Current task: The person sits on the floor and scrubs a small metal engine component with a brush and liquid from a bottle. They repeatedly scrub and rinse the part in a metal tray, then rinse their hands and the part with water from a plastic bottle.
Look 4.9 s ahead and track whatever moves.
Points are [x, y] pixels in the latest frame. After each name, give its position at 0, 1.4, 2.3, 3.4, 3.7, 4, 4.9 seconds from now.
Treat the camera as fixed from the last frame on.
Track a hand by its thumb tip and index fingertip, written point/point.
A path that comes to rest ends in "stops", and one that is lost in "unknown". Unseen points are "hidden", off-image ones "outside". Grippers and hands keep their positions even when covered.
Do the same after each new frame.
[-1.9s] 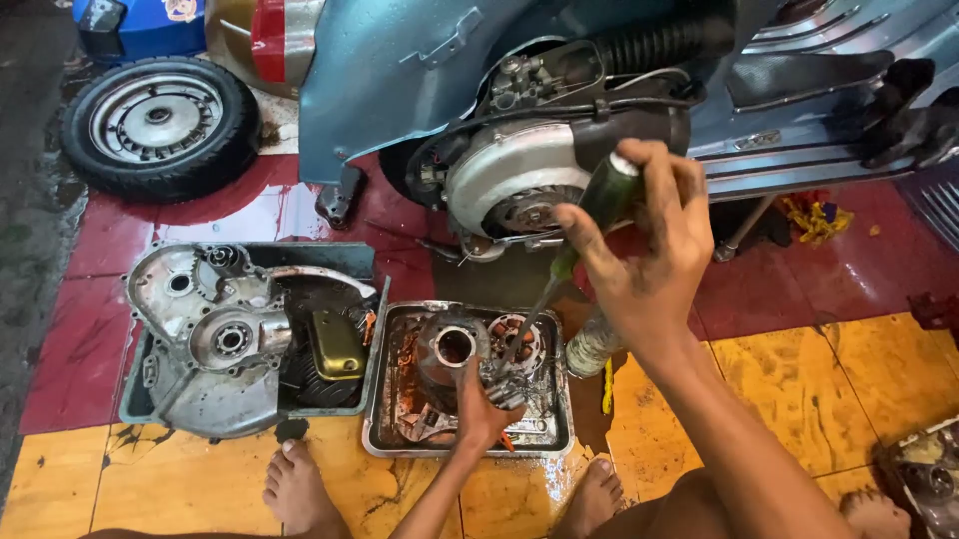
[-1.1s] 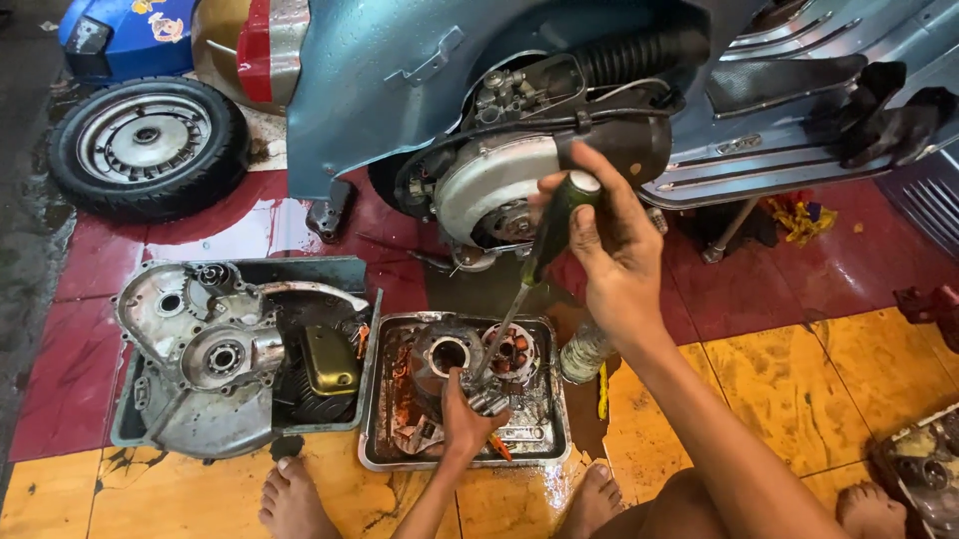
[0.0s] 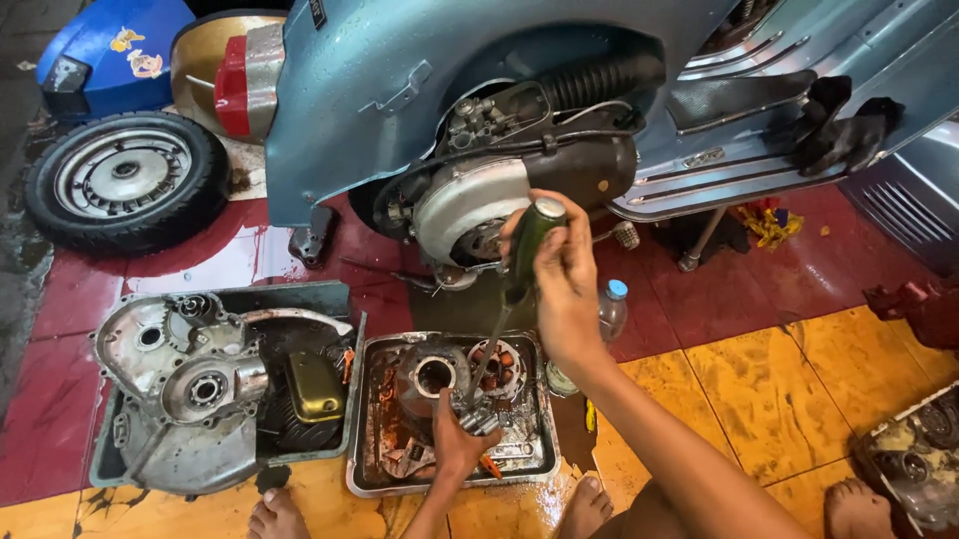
long green-handled screwdriver: [514, 296] [526, 279] [501, 300] [571, 345] [580, 347] [562, 340] [579, 326]
small silver metal engine component: [478, 421] [472, 412] [486, 411] [480, 407] [484, 406] [486, 401] [493, 402]
left hand: [504, 428]/[444, 385] [502, 419]/[436, 384] [512, 422]/[450, 375] [493, 418]/[467, 388] [503, 418]/[473, 377] [506, 415]/[462, 361] [518, 415]/[470, 371]
right hand: [554, 229]/[531, 202] [572, 220]/[567, 200] [542, 233]/[497, 213] [550, 351]/[548, 354] [589, 322]/[585, 339] [563, 327]/[570, 329] [608, 268]/[615, 289]

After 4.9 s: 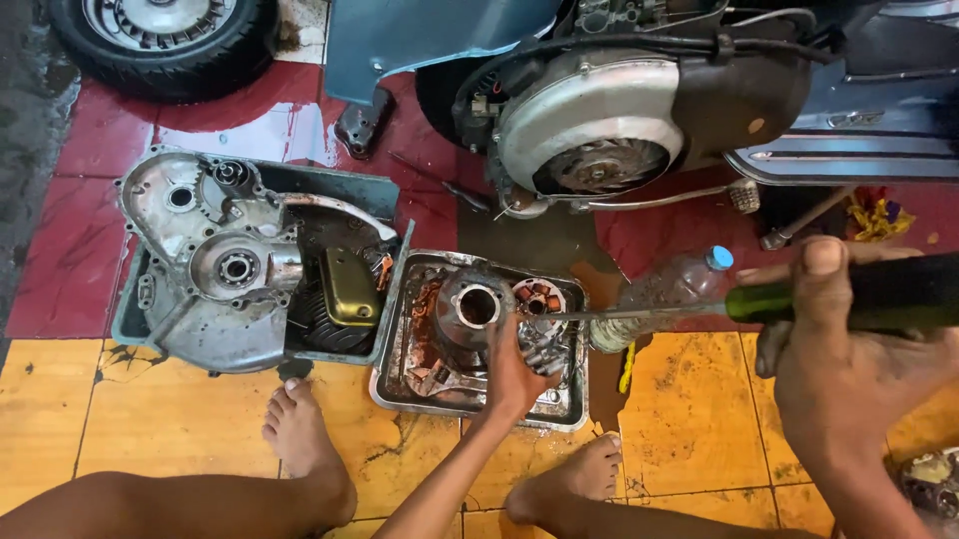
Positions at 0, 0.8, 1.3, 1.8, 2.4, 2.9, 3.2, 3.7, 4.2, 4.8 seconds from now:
long green-handled screwdriver: [737, 305] [700, 298] [691, 306] [689, 308] [686, 312] stops
small silver metal engine component: [542, 349] [516, 339] stops
left hand: [568, 368]/[522, 310] [543, 358]/[515, 314] [537, 366]/[510, 314] [537, 366]/[505, 310] [536, 365]/[503, 309] [535, 367]/[508, 313] stops
right hand: [823, 239]/[808, 268] [768, 277]/[802, 249] [749, 301]/[794, 263] [744, 300]/[786, 262] [746, 307]/[786, 270] [745, 307]/[785, 270] [742, 309]/[781, 269] stops

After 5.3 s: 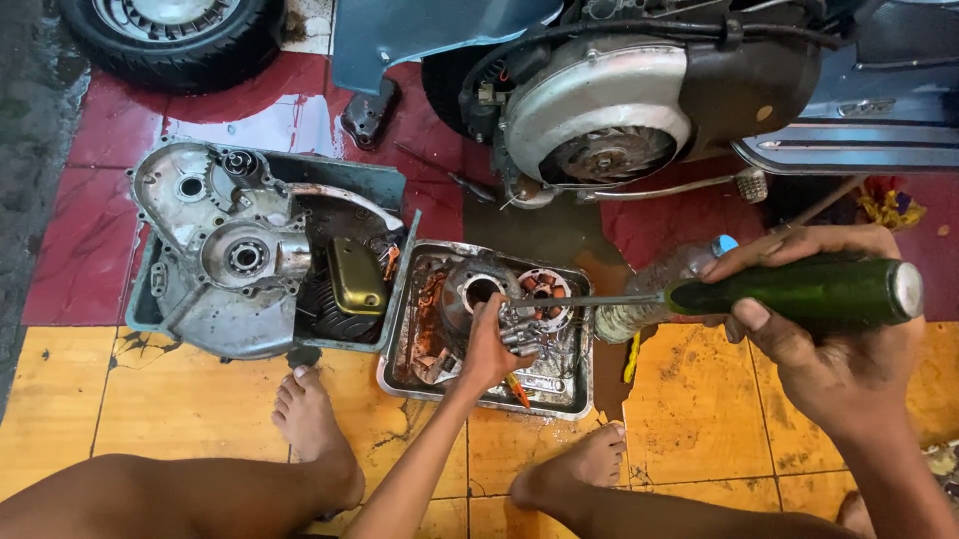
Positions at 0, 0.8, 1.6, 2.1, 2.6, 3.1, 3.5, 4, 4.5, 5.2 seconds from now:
long green-handled screwdriver: [686, 298] [678, 271] [686, 248] [679, 243] [690, 240] [683, 231] [688, 243] [678, 229] [698, 231] [574, 347]
small silver metal engine component: [515, 329] [519, 334] [538, 351] [540, 351] [540, 349] [542, 353] [544, 355] [545, 356] [534, 345] [479, 285]
left hand: [546, 352]/[516, 305] [548, 354]/[509, 300] [564, 375]/[540, 323] [538, 323]/[515, 312] [566, 373]/[516, 309] [568, 377]/[522, 314] [572, 380]/[522, 314] [571, 381]/[522, 317] [563, 352]/[515, 303] [454, 263]/[449, 259]
right hand: [743, 293]/[784, 256] [748, 283]/[780, 216] [766, 235]/[784, 174] [768, 226]/[782, 134] [750, 220]/[784, 118] [774, 191]/[741, 136] [741, 195]/[785, 151] [777, 196]/[728, 151] [736, 202]/[749, 171] [623, 408]/[631, 378]

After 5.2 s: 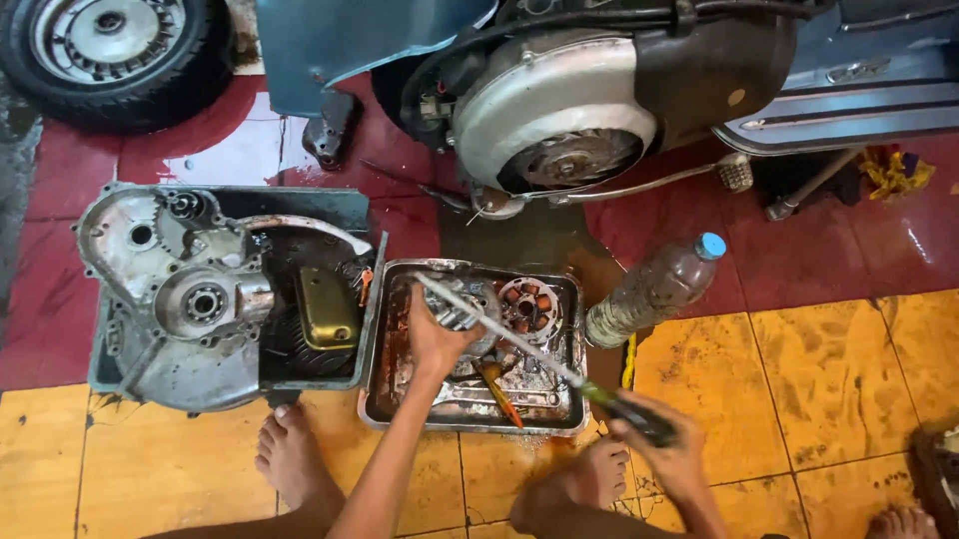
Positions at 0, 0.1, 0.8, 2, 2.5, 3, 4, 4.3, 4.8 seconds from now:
long green-handled screwdriver: [557, 368] [531, 373] [552, 319] [473, 310] stops
small silver metal engine component: [454, 307] [470, 306] [440, 356] [372, 401] [383, 419] [373, 422] [415, 317] [428, 337] [463, 351]
thin dark metal scraper blade: hidden hidden hidden hidden hidden hidden [570, 233] [593, 286] [550, 312]
left hand: [422, 288]/[421, 282] [440, 284]/[468, 287] [423, 346]/[434, 339] [375, 396]/[370, 385] [374, 414]/[362, 402] [354, 426]/[358, 414] [464, 351]/[405, 278] [474, 383]/[413, 303] [489, 382]/[454, 305]
right hand: [615, 429]/[622, 395] [578, 437]/[576, 406] [523, 388]/[525, 385] [381, 403]/[378, 406] [403, 379]/[402, 378] [380, 367]/[383, 376] [536, 260]/[506, 259] [614, 290]/[614, 281] [572, 308]/[595, 310]

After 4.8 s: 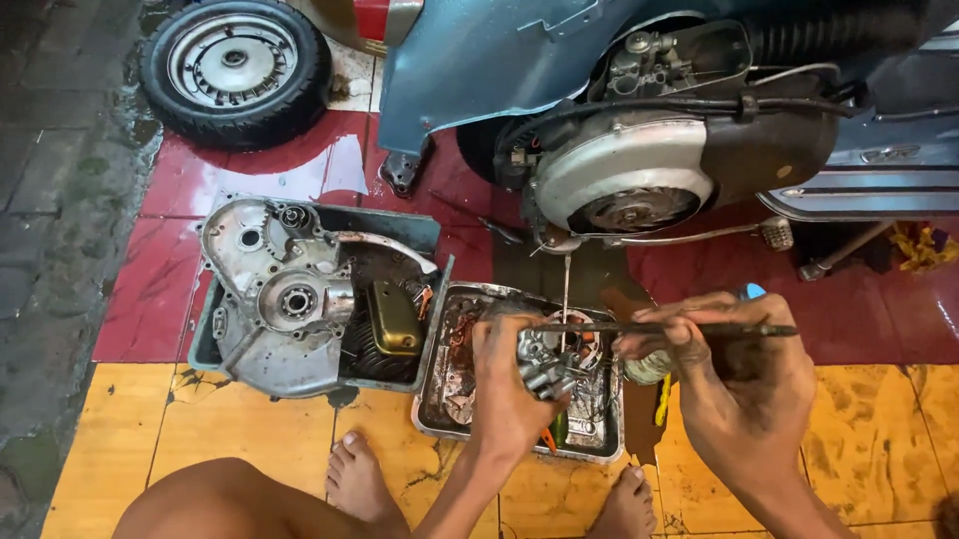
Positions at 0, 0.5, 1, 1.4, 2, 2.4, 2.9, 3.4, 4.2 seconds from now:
small silver metal engine component: [542, 364] [545, 360] [547, 362] [548, 362] [550, 364] [551, 364] [554, 369] [566, 373] [568, 381]
left hand: [561, 394]/[540, 324] [568, 395]/[539, 328] [579, 400]/[542, 332] [589, 399]/[548, 334] [588, 397]/[543, 333] [580, 404]/[543, 333] [576, 404]/[547, 341] [582, 412]/[557, 338] [582, 423]/[563, 347]
right hand: [678, 326]/[695, 329] [678, 330]/[703, 330] [677, 333]/[701, 335] [669, 339]/[687, 334] [679, 339]/[699, 329] [665, 342]/[678, 334] [671, 322]/[659, 320] [683, 330]/[703, 310] [687, 323]/[669, 317]

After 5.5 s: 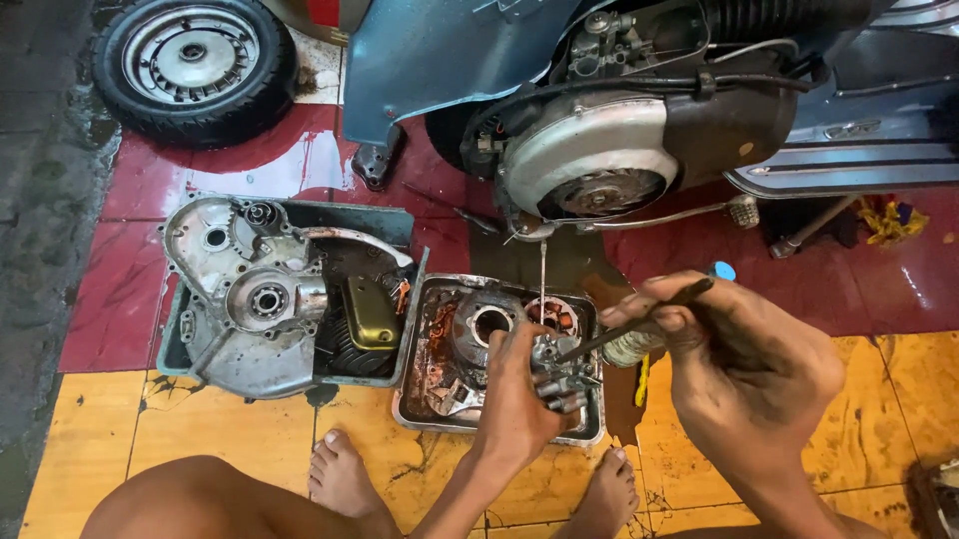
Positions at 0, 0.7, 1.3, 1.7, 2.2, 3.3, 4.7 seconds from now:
small silver metal engine component: [560, 373] [567, 378] [569, 380] [566, 378] [564, 379] [569, 390] [573, 394]
thin dark metal scraper blade: [632, 323] [644, 329] [674, 303] [651, 305] [636, 309] [647, 308] [648, 309]
right hand: [661, 296]/[647, 295] [683, 309]/[671, 314] [700, 272]/[690, 291] [673, 275]/[665, 300] [668, 282]/[664, 272] [675, 280]/[663, 280] [692, 270]/[666, 261]

